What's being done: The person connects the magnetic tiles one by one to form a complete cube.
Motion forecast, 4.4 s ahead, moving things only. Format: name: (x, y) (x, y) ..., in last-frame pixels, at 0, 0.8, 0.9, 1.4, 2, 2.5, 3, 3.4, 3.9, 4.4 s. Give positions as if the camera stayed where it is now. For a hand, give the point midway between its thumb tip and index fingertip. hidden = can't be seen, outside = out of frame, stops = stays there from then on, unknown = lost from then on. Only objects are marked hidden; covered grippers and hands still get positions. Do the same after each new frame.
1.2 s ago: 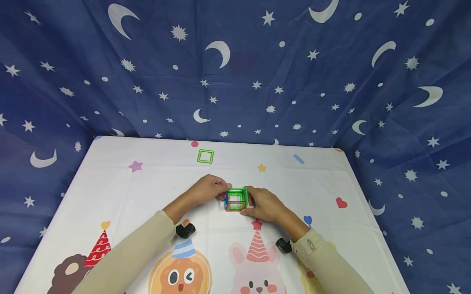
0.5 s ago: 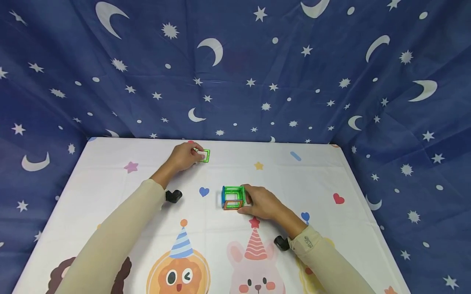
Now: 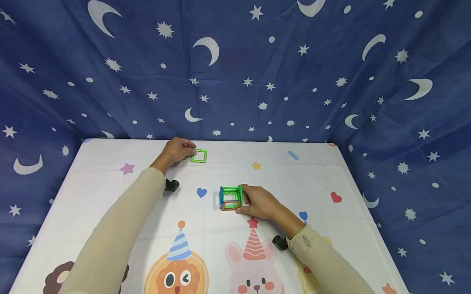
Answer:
green square magnetic tile: (199, 156) (201, 162) (204, 164) (221, 185) (231, 192) stops
left hand: (195, 150) (195, 160) (197, 161) (215, 179) (226, 185) (228, 187) (226, 189) (229, 189) (224, 186) (222, 191)

